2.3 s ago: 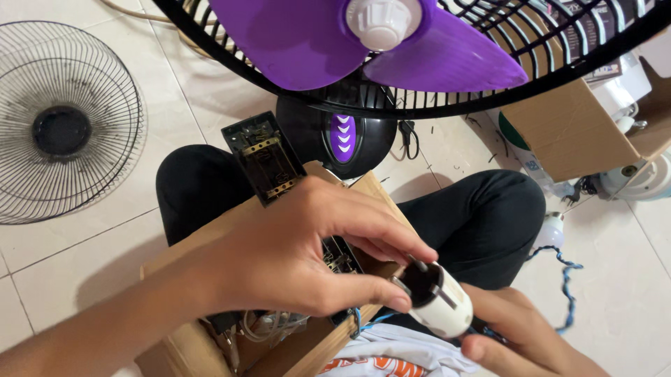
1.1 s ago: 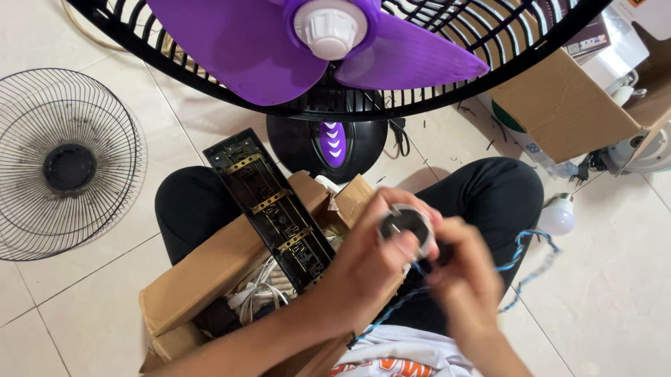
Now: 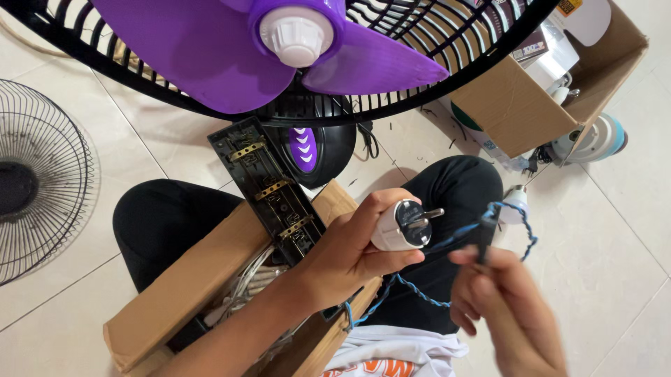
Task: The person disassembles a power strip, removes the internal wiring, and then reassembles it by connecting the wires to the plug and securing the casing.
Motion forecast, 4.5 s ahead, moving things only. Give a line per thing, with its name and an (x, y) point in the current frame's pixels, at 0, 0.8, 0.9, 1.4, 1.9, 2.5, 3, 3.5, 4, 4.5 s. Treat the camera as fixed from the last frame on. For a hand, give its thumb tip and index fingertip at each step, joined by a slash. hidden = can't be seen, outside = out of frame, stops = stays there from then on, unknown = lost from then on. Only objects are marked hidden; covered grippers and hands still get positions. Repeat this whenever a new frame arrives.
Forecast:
white two-pin plug with twisted blue cord: (399, 226) (397, 258) (395, 259) (393, 258) (383, 261) (378, 254) (380, 258) (382, 260) (378, 236) (392, 236)
black-handled screwdriver: (484, 246) (438, 296) (433, 301) (420, 305) (430, 300) (422, 295) (417, 292) (413, 305) (500, 275) (539, 260)
left hand: (420, 259)/(411, 201) (411, 292)/(421, 230) (411, 296)/(420, 230) (404, 301)/(416, 227) (391, 299)/(407, 235) (386, 295)/(402, 231) (385, 296)/(402, 230) (387, 301)/(404, 231) (397, 275)/(380, 216) (381, 249)/(406, 229)
right hand: (488, 280)/(468, 259) (462, 335)/(465, 315) (444, 338)/(447, 318) (427, 341)/(434, 326) (425, 339)/(431, 324) (425, 342)/(430, 328) (430, 330)/(431, 331) (432, 344)/(431, 339) (512, 321)/(488, 327) (576, 277)/(554, 315)

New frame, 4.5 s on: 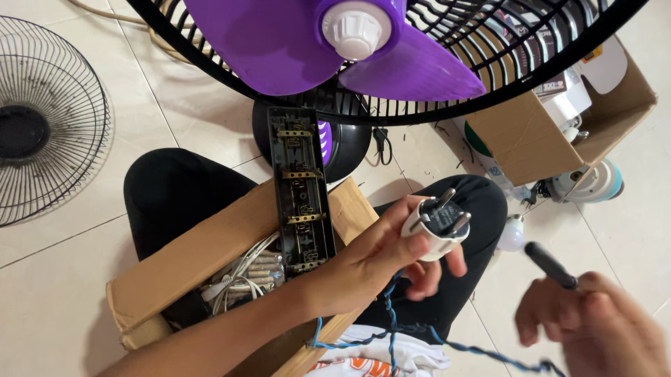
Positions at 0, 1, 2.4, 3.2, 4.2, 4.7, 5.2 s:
white two-pin plug with twisted blue cord: (435, 228) (426, 283) (423, 281) (438, 266) (406, 234) (451, 245) (384, 262)
black-handled screwdriver: (560, 273) (512, 273) (490, 268) hidden hidden hidden hidden
left hand: (427, 238)/(445, 225) (428, 336)/(454, 276) (421, 339)/(465, 249) (430, 306)/(451, 241) (356, 194)/(312, 201) (306, 172)/(262, 203) (286, 141)/(279, 144)
right hand: (595, 293)/(569, 326) (604, 314)/(598, 332) (566, 259)/(534, 249) (470, 274)/(472, 262) (414, 252)/(387, 220) (477, 241)/(455, 241) (387, 284)/(401, 247)

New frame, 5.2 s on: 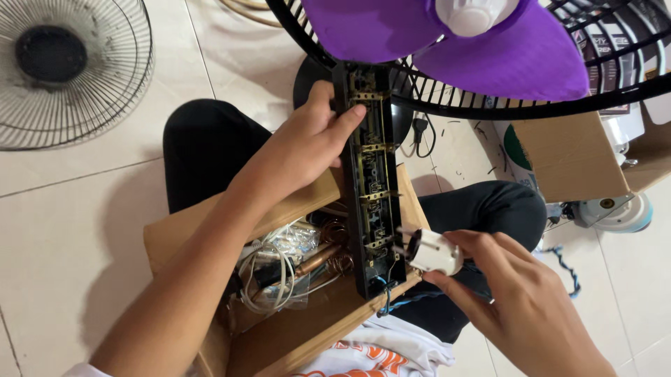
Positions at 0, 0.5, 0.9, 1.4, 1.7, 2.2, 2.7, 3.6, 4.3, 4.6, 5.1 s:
white two-pin plug with twisted blue cord: (434, 252) (429, 256) (419, 253) (433, 264) (436, 269) (423, 271) (416, 269) (452, 236) (446, 258) (423, 286) (421, 275)
open black power strip with brass contacts: (372, 180) (368, 178) (369, 177) (396, 174) (392, 171) (384, 166) (377, 166) (392, 167) (390, 166) (377, 154) (387, 167)
left hand: (364, 109)/(346, 113) (359, 115)/(320, 47) (360, 119)/(320, 51) (395, 159)/(406, 149) (366, 112)/(414, 162) (364, 86)/(408, 119) (353, 90)/(403, 127) (377, 89)/(412, 138) (365, 92)/(421, 133) (329, 71)/(431, 99) (357, 89)/(420, 124)
right hand: (435, 274)/(454, 240) (440, 277)/(436, 237) (436, 275)/(425, 237) (442, 283)/(442, 247) (441, 285)/(451, 249) (436, 294)/(438, 253) (431, 289)/(428, 251) (466, 263)/(469, 214) (450, 283)/(468, 238) (425, 312)/(429, 266) (416, 235)/(404, 222)

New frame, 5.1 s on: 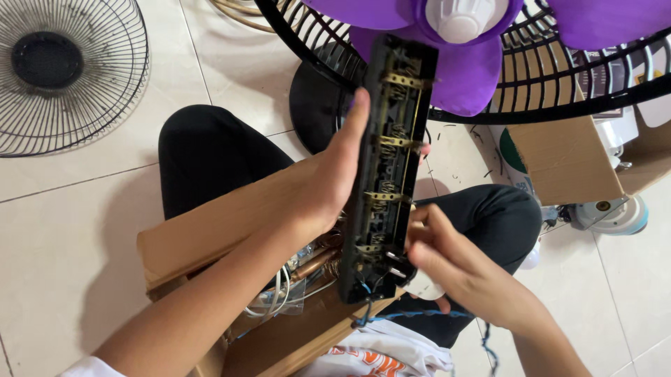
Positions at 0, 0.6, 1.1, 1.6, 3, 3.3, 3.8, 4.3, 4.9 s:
white two-pin plug with twisted blue cord: (419, 280) (431, 268) (437, 279) (439, 274) (448, 234) (453, 233) (443, 229) stops
open black power strip with brass contacts: (387, 172) (399, 175) (407, 186) (406, 185) (413, 179) (410, 178) (407, 177) (405, 177) (409, 180)
left hand: (358, 94)/(419, 130) (420, 196)/(394, 101) (407, 219)/(403, 116) (405, 222)/(420, 120) (403, 126)/(418, 102) (399, 125)/(417, 101) (396, 124)/(412, 101) (391, 132)/(409, 106) (401, 133)/(416, 111)
right hand: (414, 239)/(402, 226) (426, 198)/(403, 211) (431, 215)/(411, 243) (433, 224)/(413, 236) (456, 263)/(459, 233) (460, 263)/(462, 228) (454, 262)/(446, 222) (450, 256)/(445, 224) (452, 246)/(445, 222)

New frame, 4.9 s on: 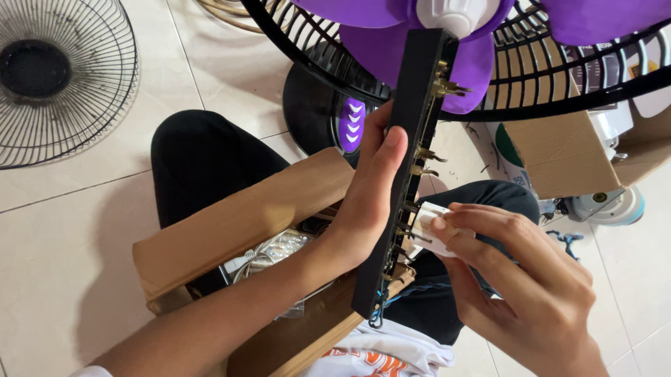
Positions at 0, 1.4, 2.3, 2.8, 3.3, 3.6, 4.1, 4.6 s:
white two-pin plug with twisted blue cord: (435, 229) (438, 234) (447, 245) (451, 244) (450, 243) (448, 241) (447, 236) (441, 234)
open black power strip with brass contacts: (405, 180) (414, 181) (416, 198) (414, 199) (414, 199) (411, 199) (414, 199) (403, 208)
left hand: (395, 133)/(409, 109) (413, 142)/(424, 117) (426, 162)/(426, 128) (425, 158)/(424, 131) (429, 157)/(426, 129) (429, 153)/(426, 127) (452, 169)/(438, 121) (450, 166)/(424, 120)
right hand: (450, 246)/(441, 222) (448, 241)/(446, 225) (451, 268)/(466, 230) (450, 265)/(468, 229) (454, 265)/(467, 229) (454, 266)/(469, 224) (455, 261)/(466, 222) (444, 261)/(456, 227)

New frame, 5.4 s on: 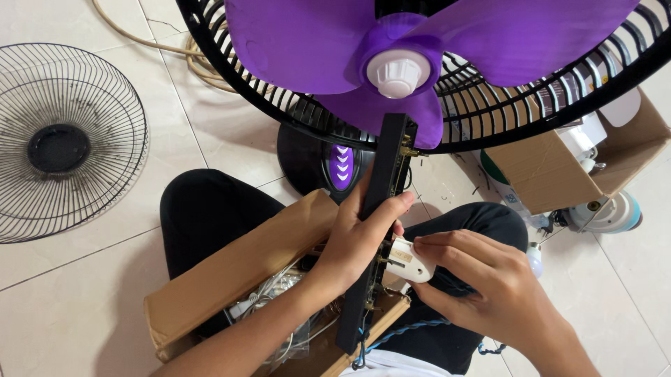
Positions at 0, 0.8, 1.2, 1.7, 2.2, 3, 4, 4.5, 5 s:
white two-pin plug with twisted blue cord: (410, 262) (408, 261) (412, 263) (414, 265) (415, 264) (413, 269) (473, 257) (472, 249) (457, 260)
open black power strip with brass contacts: (374, 235) (371, 234) (366, 234) (372, 234) (373, 232) (377, 237) (369, 230) (344, 255) (323, 269)
left hand: (408, 198)/(406, 167) (402, 200)/(401, 184) (396, 196)/(396, 178) (402, 202)/(402, 176) (404, 201)/(393, 154) (410, 208)/(390, 151) (390, 193)/(392, 182) (341, 214)/(335, 184) (286, 229)/(243, 150)
right hand: (419, 288)/(420, 251) (420, 286)/(424, 252) (424, 283)/(427, 251) (424, 284)/(429, 252) (424, 285)/(428, 253) (388, 277)/(400, 249) (448, 260)/(461, 234) (482, 253)/(481, 221) (464, 252)/(455, 246)

